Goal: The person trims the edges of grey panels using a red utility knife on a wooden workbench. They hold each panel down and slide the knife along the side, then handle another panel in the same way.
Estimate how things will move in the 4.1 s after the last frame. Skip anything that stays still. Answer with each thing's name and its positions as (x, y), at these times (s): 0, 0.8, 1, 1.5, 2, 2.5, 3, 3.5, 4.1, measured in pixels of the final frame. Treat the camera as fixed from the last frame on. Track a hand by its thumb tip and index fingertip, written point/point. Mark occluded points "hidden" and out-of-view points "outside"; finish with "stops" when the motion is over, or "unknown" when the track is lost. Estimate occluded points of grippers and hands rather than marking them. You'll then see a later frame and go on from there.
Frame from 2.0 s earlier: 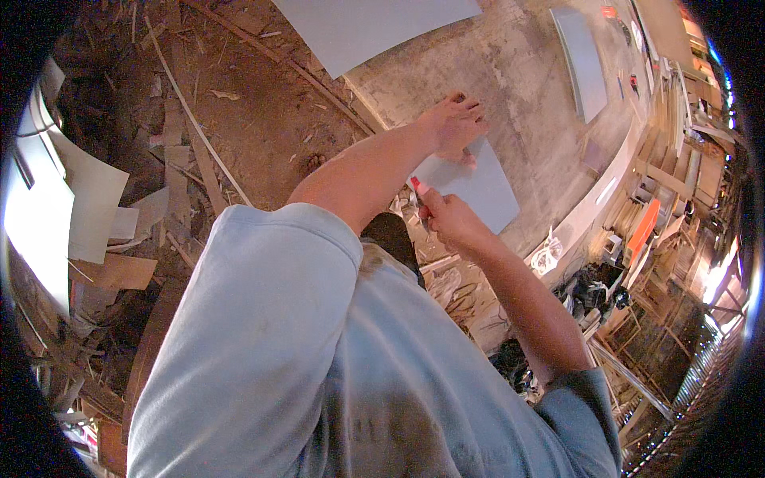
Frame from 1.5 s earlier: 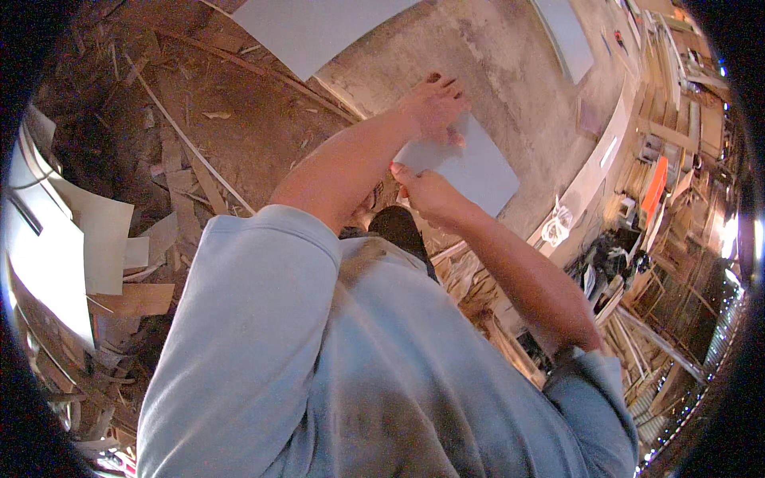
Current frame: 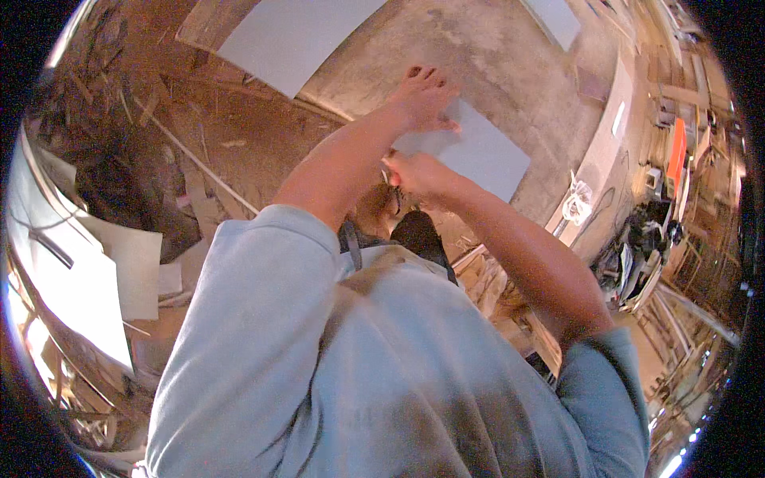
red-handled metal blade tool (try square): (393, 179) (458, 215) (455, 232) (481, 246) (474, 214) (459, 205) (465, 202) (486, 210) (494, 217)
left hand: (454, 130)/(453, 89) (417, 228)/(416, 197) (411, 241)/(419, 223) (432, 243)/(441, 232) (444, 95)/(410, 72) (449, 97)/(414, 77) stops
right hand: (370, 166)/(387, 176) (465, 213)/(443, 233) (474, 228)/(458, 235) (492, 270)/(482, 267) (464, 199)/(467, 199) (453, 191)/(461, 195) (455, 191)/(461, 192) (468, 196)/(473, 199) (481, 203)/(483, 207)

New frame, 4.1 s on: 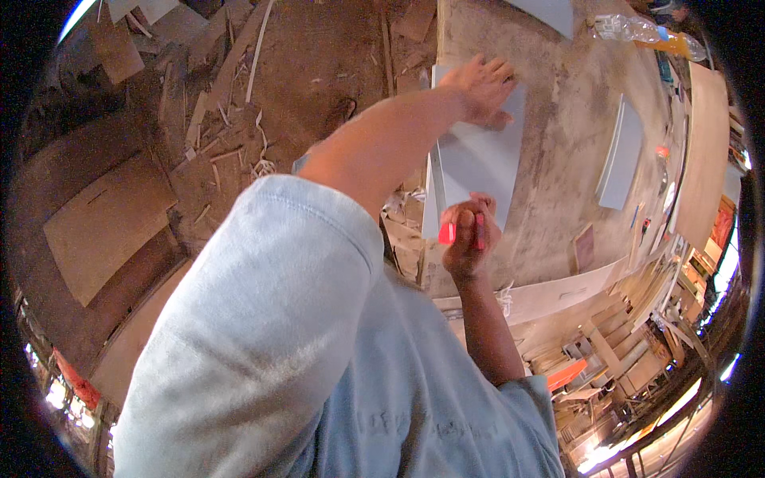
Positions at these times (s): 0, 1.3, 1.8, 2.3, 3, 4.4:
red-handled metal blade tool (try square): (446, 223) (428, 230) (431, 240) (416, 271) (381, 303) (364, 225)
grey rectangular panel: (476, 155) (476, 155) (476, 155) (476, 155) (476, 155) (507, 112)
left hand: (509, 121)/(510, 79) (509, 114)/(509, 75) (509, 114)/(512, 74) (501, 114)/(506, 75) (442, 132)/(426, 106) (382, 166)/(429, 166)
right hand: (453, 197)/(445, 206) (444, 222)/(438, 230) (437, 240)/(438, 244) (415, 271)/(417, 277) (384, 296)/(377, 298) (392, 259)/(377, 244)

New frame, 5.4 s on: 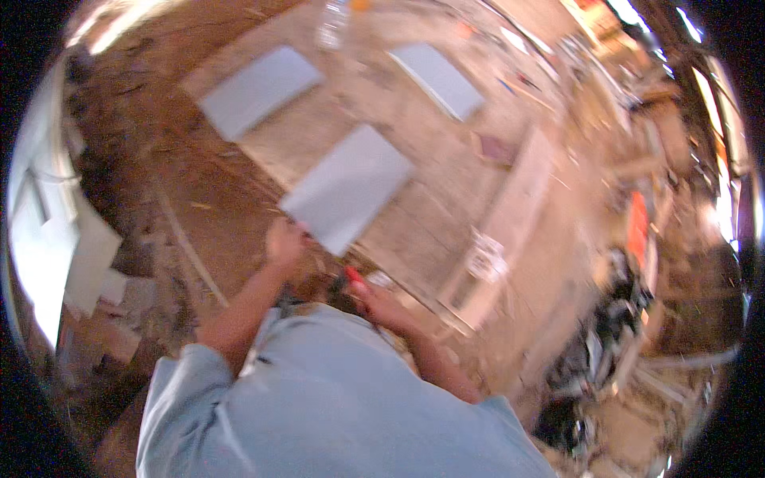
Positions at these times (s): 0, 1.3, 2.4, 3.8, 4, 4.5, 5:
red-handled metal blade tool (try square): (350, 276) (348, 241) (339, 234) (332, 231) (329, 231) (335, 233) (323, 220)
grey rectangular panel: (347, 188) (371, 181) stops
left hand: (305, 229)/(296, 225) (363, 172)/(362, 147) (369, 190)/(370, 153) (372, 193)/(376, 155) (372, 193)/(377, 156) (374, 192)/(376, 157) (370, 196)/(388, 172)
right hand: (354, 285)/(351, 292) (354, 236)/(352, 262) (336, 228)/(346, 253) (330, 222)/(342, 248) (327, 220)/(338, 248) (327, 219)/(341, 254) (320, 211)/(333, 238)

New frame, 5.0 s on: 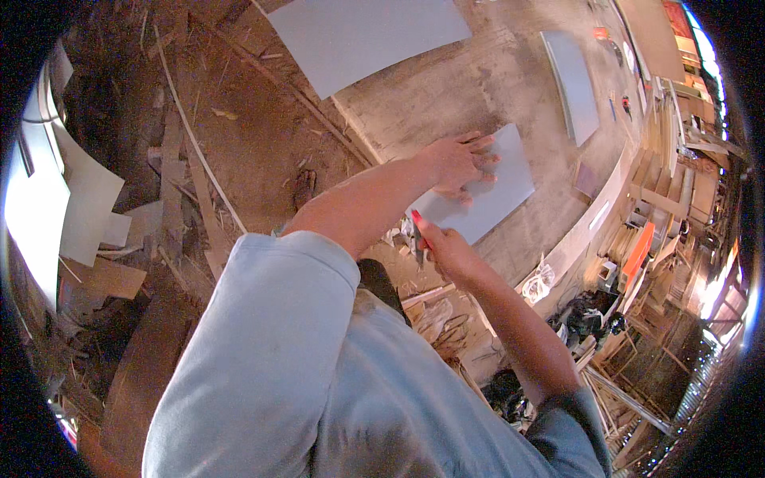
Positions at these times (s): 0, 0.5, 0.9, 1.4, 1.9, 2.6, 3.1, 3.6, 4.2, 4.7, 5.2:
red-handled metal blade tool (try square): (418, 231) (421, 232) (409, 232) (417, 227) (405, 223) (397, 298) (464, 257) (455, 255) (444, 257) (450, 262) (452, 266)
left hand: (468, 202)/(492, 178) (468, 204)/(493, 177) (470, 202)/(494, 179) (469, 202)/(493, 178) (470, 198)/(489, 170) (359, 297)/(374, 282) (462, 199)/(465, 161) (470, 188)/(480, 156) stops
right hand: (419, 222)/(425, 253) (414, 221)/(423, 247) (406, 212)/(414, 242) (412, 213)/(418, 242) (405, 225)/(402, 244) (429, 307)/(432, 285) (454, 262)/(445, 260) (445, 258)/(447, 251) (445, 253)/(447, 252) (446, 250)/(448, 253) (450, 255)/(452, 257)

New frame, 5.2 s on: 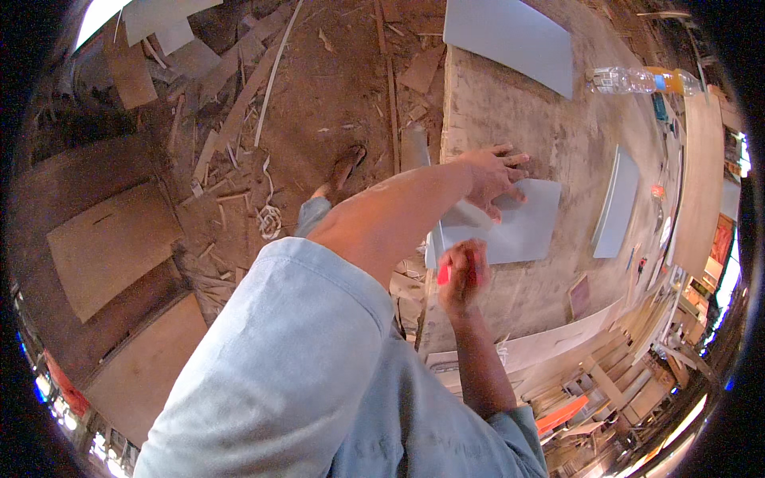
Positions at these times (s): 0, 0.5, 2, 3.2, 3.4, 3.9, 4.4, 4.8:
red-handled metal blade tool (try square): (442, 263) (436, 257) (438, 266) (442, 276) (436, 266) (444, 298) (476, 329) (471, 317)
grey rectangular panel: (502, 225) (502, 225) (502, 225) (502, 225) (502, 225) (502, 225) (489, 203) (527, 194)
right hand: (450, 248)/(447, 254) (445, 254)/(440, 260) (450, 266)/(444, 271) (452, 271)/(446, 273) (440, 259)/(436, 261) (445, 298)/(441, 300) (491, 350)/(491, 337) (483, 347)/(485, 331)

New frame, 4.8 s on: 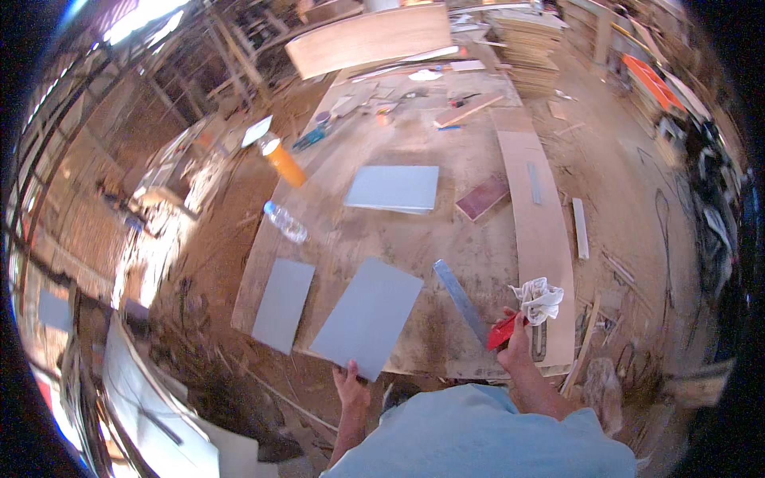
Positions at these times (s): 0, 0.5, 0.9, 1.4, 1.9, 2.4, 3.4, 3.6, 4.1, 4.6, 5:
red-handled metal blade tool (try square): (488, 332) (454, 361) (443, 391) (470, 404) (492, 348) (468, 353) (463, 370) (463, 363) (423, 351) (440, 353) (434, 357)
grey rectangular panel: (368, 317) (376, 229) (408, 195) (397, 190) stops
grey rectangular panel: (283, 304) (283, 304) (283, 304) (283, 304) (299, 303) (296, 303) (381, 350) (380, 347) stops
left hand: (353, 361)/(344, 353) (328, 246)/(334, 243) (360, 199)/(361, 198) (342, 265)/(335, 250) (297, 319)/(270, 302) (269, 299)/(262, 302) (370, 352)/(365, 326) (368, 382)/(381, 359) (374, 373)/(391, 359) (378, 375)/(385, 357) (374, 370)/(379, 357)
right hand: (522, 313)/(507, 312) (495, 359)/(482, 350) (478, 404)/(469, 389) (500, 407)/(491, 397) (519, 336)/(505, 336) (503, 345)/(489, 343) (467, 388)/(485, 371) (470, 388)/(492, 373) (414, 375)/(435, 356) (438, 373)/(446, 348) (445, 377)/(431, 349)

